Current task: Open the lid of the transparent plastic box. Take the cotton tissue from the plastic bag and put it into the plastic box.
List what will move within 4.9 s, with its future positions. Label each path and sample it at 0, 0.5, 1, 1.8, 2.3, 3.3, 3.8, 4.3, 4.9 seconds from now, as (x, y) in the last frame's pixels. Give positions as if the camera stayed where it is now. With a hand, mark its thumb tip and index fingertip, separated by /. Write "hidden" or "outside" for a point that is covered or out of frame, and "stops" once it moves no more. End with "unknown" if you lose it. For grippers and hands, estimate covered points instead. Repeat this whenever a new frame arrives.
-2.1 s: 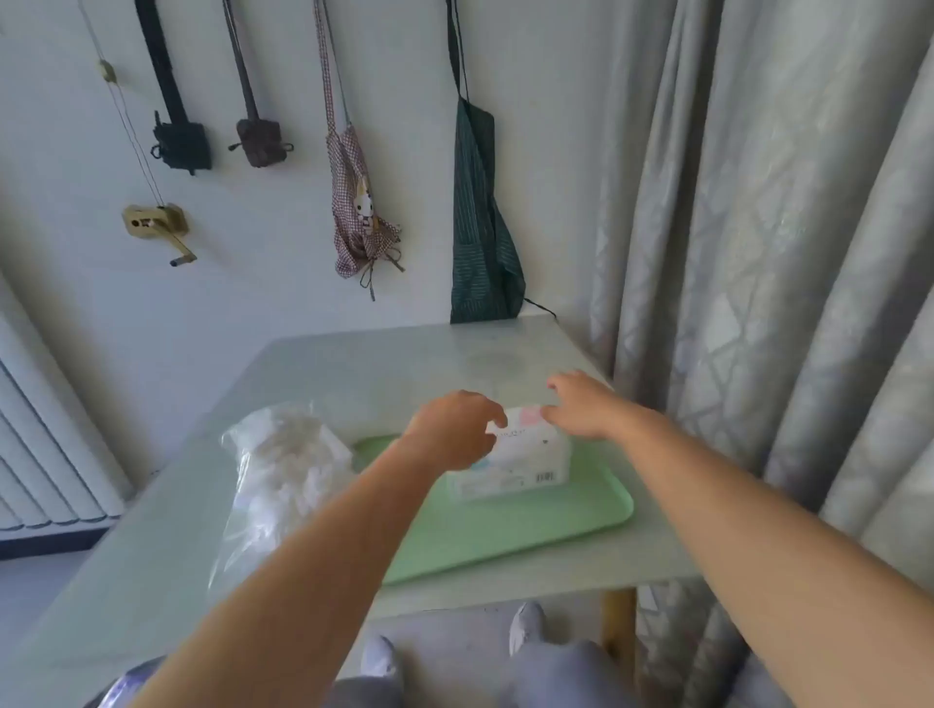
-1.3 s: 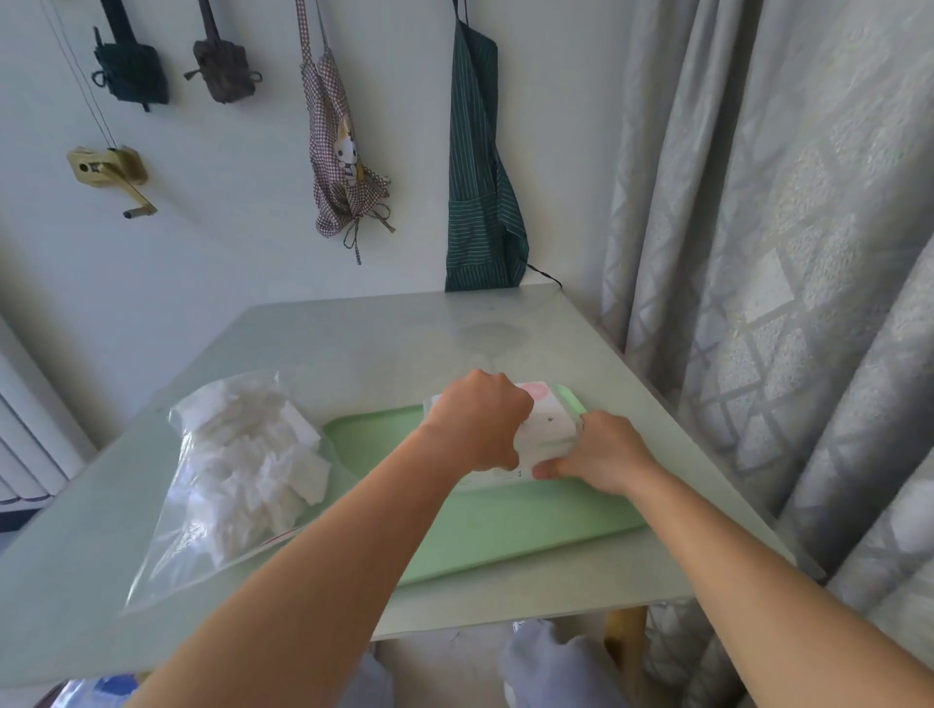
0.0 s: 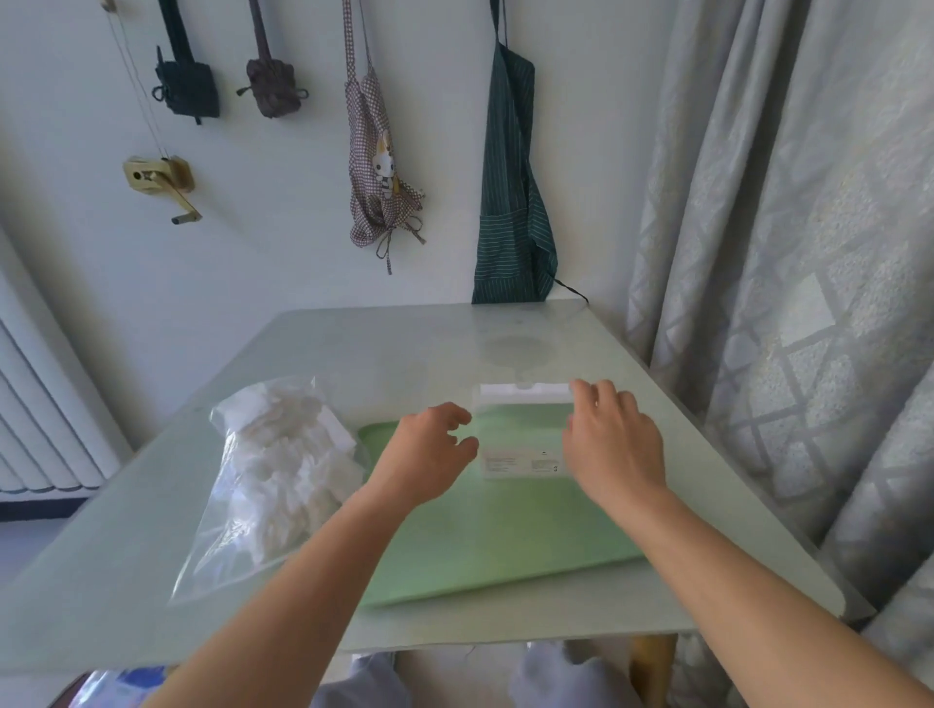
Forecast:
clear zip bag of cotton tissues: (277, 479) (283, 461) (278, 450) (327, 459) (337, 475) (318, 502) (327, 478) stops
bunch of white cotton tissues: hidden hidden hidden hidden hidden (428, 441) (459, 431) (492, 398) (511, 388)
left hand: (470, 438)/(467, 414) (312, 541)/(304, 524) (351, 495)/(334, 504) (282, 416)/(272, 429) (323, 416)/(311, 428) (392, 437)/(396, 391) (467, 439)/(452, 399) (504, 420)/(480, 379) (475, 426)/(465, 410)
right hand: (586, 427)/(581, 397) (356, 519)/(363, 554) (345, 466)/(340, 497) (430, 460)/(451, 477) (407, 446)/(381, 436) (449, 437)/(443, 419) (471, 431)/(459, 411) (505, 412)/(500, 372) (520, 384)/(525, 384)

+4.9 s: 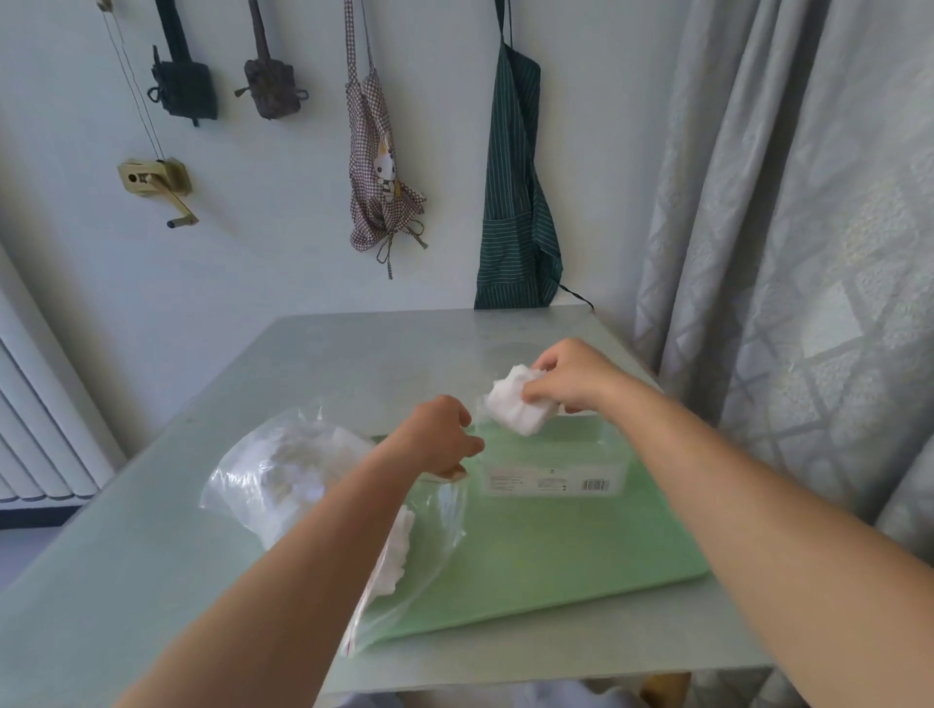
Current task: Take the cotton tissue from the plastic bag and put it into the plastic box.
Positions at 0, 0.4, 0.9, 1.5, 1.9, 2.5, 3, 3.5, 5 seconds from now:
clear zip bag of cotton tissues: (321, 496) (321, 496) (321, 496) (321, 496) (312, 516) (307, 508) (314, 507) (317, 499) (317, 499)
bunch of white cotton tissues: (518, 401) (505, 441) (496, 451) stops
bunch of white cotton tissues: hidden hidden hidden hidden hidden (357, 557) (437, 458) (447, 430) (493, 441)
left hand: (480, 442)/(469, 424) (487, 451)/(471, 430) (479, 460)/(473, 434) (437, 491)/(414, 472) (332, 511)/(334, 506) (317, 504)/(317, 499) (367, 502)/(359, 490) (442, 409)/(438, 395) (489, 422)/(471, 400)
right hand: (528, 398)/(533, 398) (497, 446)/(516, 438) (508, 431)/(506, 442) (496, 423)/(495, 438) (396, 528)/(380, 518) (353, 568)/(360, 538) (439, 456)/(442, 435) (464, 425)/(463, 395) (487, 428)/(487, 423)

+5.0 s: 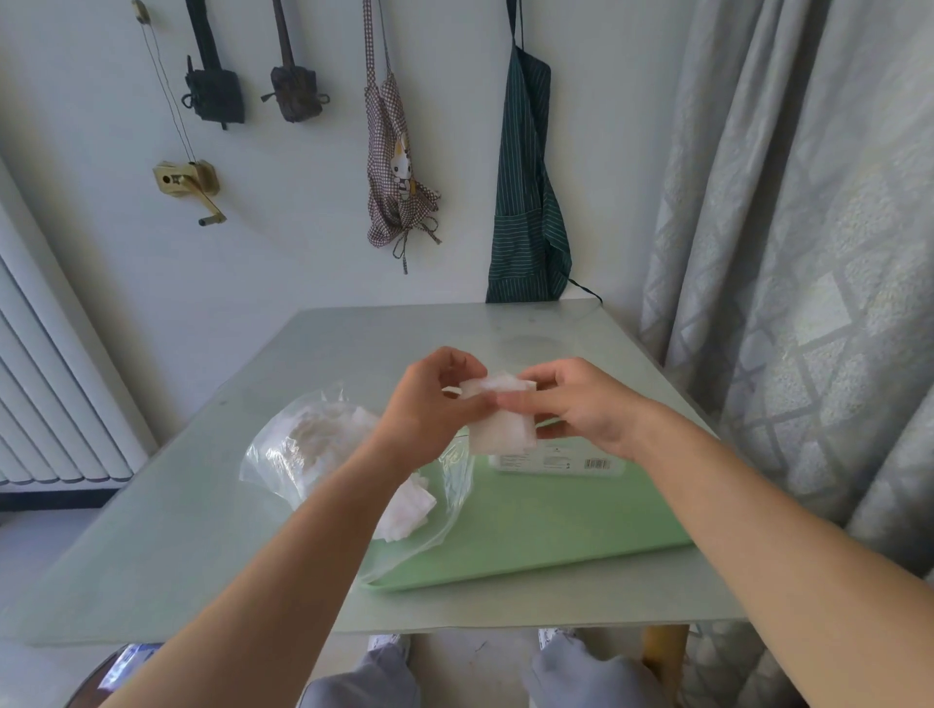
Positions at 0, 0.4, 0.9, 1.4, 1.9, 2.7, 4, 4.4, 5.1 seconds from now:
bunch of white cotton tissues: (501, 415) (506, 381) (498, 374) (516, 376) (547, 371) (512, 430) hidden hidden hidden
bunch of white cotton tissues: hidden hidden hidden hidden hidden hidden (386, 510) (394, 503) (466, 406)
left hand: (497, 398)/(482, 379) (502, 379)/(494, 372) (484, 374)/(483, 367) (498, 369)/(514, 365) (490, 377)/(482, 365) (478, 418)/(486, 407) (356, 470)/(358, 468) (351, 466)/(355, 464) (457, 401)/(460, 391)
right hand: (496, 402)/(495, 399) (517, 375)/(515, 363) (546, 331)/(542, 326) (511, 369)/(517, 357) (548, 367)/(547, 356) (528, 408)/(523, 432) (389, 531)/(401, 480) (399, 518)/(413, 504) (466, 403)/(465, 390)

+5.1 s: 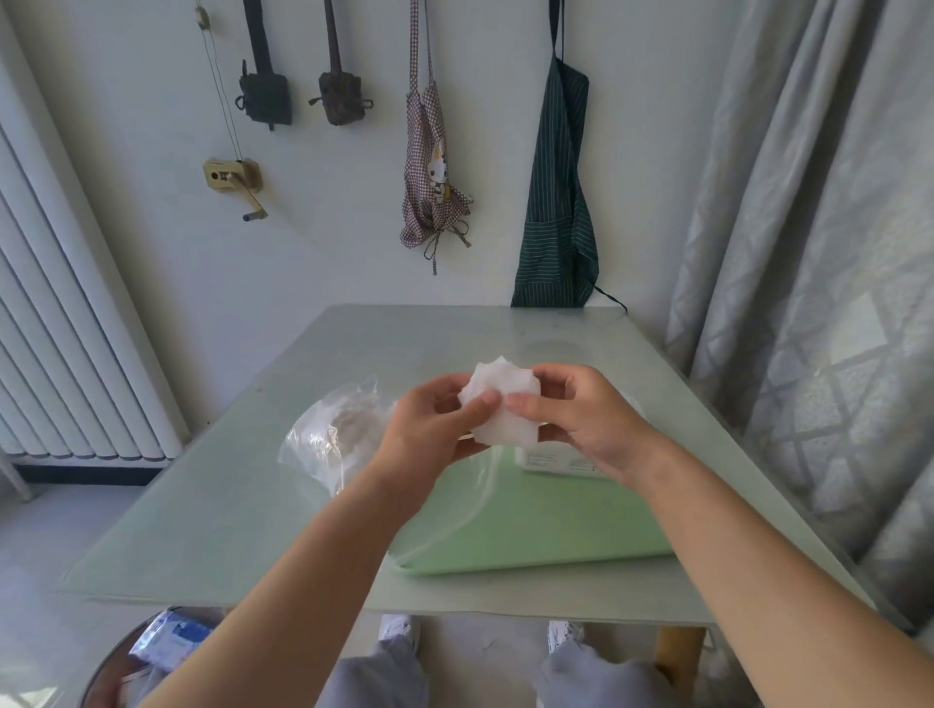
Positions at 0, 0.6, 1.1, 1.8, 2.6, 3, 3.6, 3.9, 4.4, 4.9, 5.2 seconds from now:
bunch of white cotton tissues: (502, 403) (560, 379) (553, 385) (554, 380) (568, 388) (573, 376) (574, 424) (569, 433) (569, 430) (577, 428) hidden
left hand: (495, 397)/(497, 388) (537, 359)/(551, 363) (537, 352)/(549, 369) (522, 367)/(529, 366) (571, 376)/(558, 371) (580, 365)/(553, 362) (521, 421)/(519, 407) (520, 414)/(517, 402) (523, 402)/(520, 396) (476, 459)/(459, 422) (398, 449)/(404, 454)
right hand: (503, 400)/(501, 388) (570, 375)/(569, 348) (569, 383)/(576, 360) (587, 383)/(578, 360) (579, 386)/(566, 373) (578, 379)/(573, 363) (576, 424)/(594, 426) (580, 410)/(575, 428) (583, 410)/(577, 429) (577, 388)/(579, 404) (464, 478)/(441, 487)

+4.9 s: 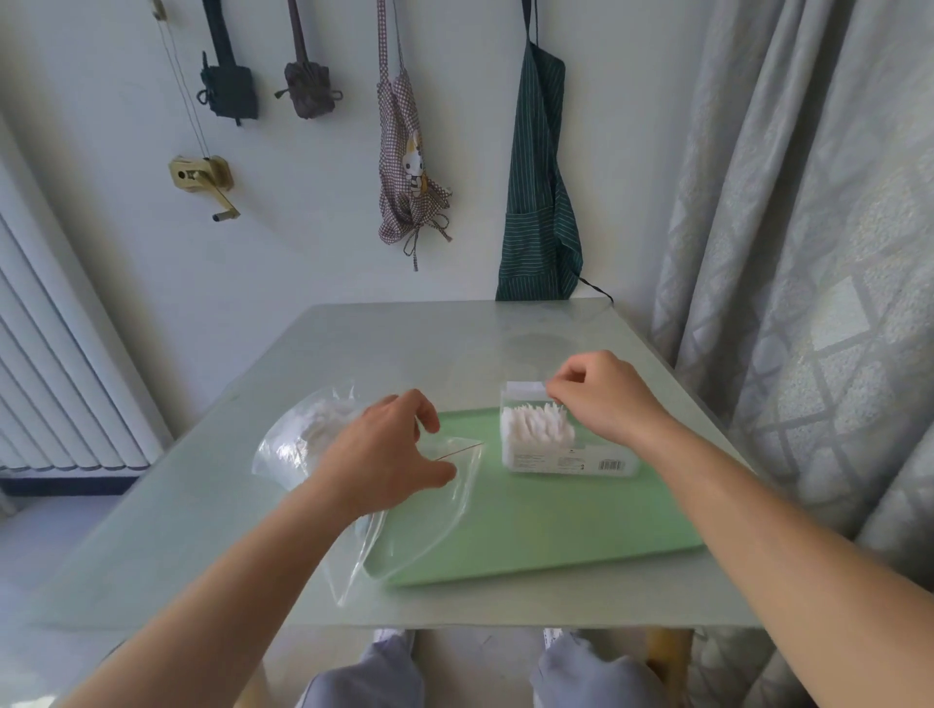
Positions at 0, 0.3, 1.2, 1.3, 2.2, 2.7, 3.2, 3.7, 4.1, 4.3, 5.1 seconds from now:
clear zip bag of cotton tissues: (350, 470) (351, 477) (355, 445) (352, 443) (350, 444) (342, 438) stops
bunch of white cotton tissues: hidden hidden (373, 425) (372, 424) (449, 400) (514, 385) (595, 394) (570, 425) stops
left hand: (452, 466)/(433, 427) (371, 459)/(377, 463) (335, 415)/(331, 400) (333, 412)/(331, 398) (409, 396)/(395, 390) (511, 395)/(491, 366) (504, 399)/(501, 380) (503, 421)/(499, 400) (505, 417)/(501, 396) (506, 423)/(500, 405) (506, 409)/(520, 387)
right hand: (556, 387)/(559, 404) (440, 486)/(417, 496) (396, 427)/(390, 404) (393, 420)/(388, 408) (459, 383)/(460, 397) (516, 383)/(500, 342) (606, 390)/(617, 385) (576, 414)/(585, 422) (591, 409)/(589, 426) (573, 421)/(581, 432) (594, 406)/(600, 422)

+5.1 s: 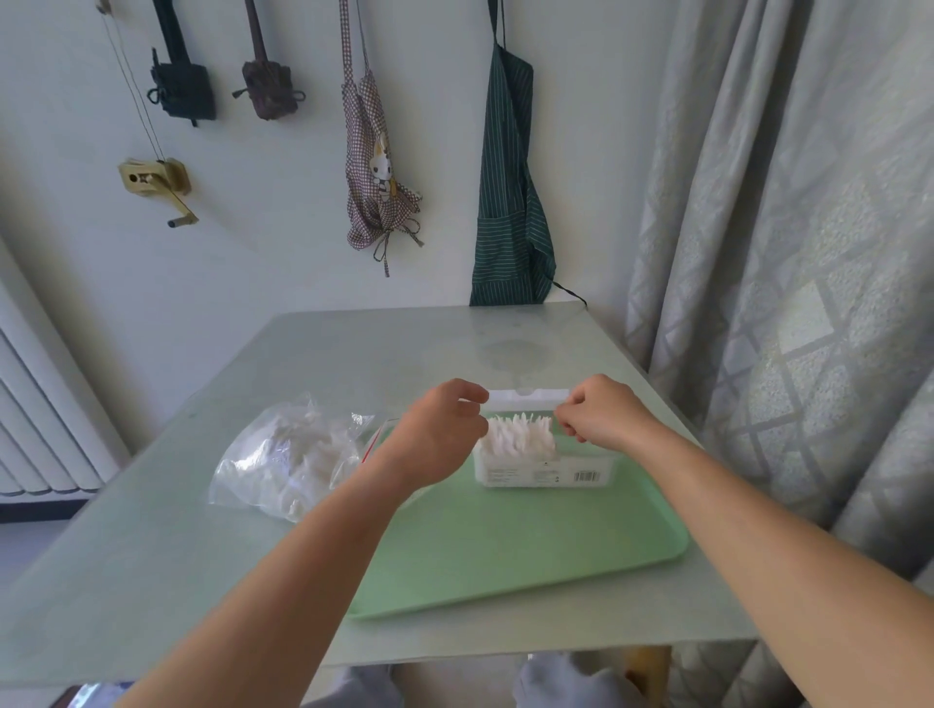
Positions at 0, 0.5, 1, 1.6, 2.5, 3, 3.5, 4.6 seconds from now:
clear zip bag of cotton tissues: (296, 463) (322, 476) (295, 486) (315, 482) (299, 468) stops
bunch of white cotton tissues: hidden hidden (314, 463) (336, 460) (444, 397) (548, 372) (565, 425) hidden
left hand: (477, 423)/(491, 400) (335, 454)/(334, 430) (266, 449)/(268, 439) (283, 441)/(289, 433) (437, 413)/(424, 389) (495, 387)/(488, 369) (476, 435)/(477, 422) (418, 460)/(402, 413)
right hand: (568, 416)/(573, 432) (397, 456)/(377, 473) (317, 464)/(338, 459) (354, 453)/(339, 433) (455, 398)/(439, 368) (562, 376)/(559, 363) (573, 438)/(587, 428) (454, 432)/(450, 445)

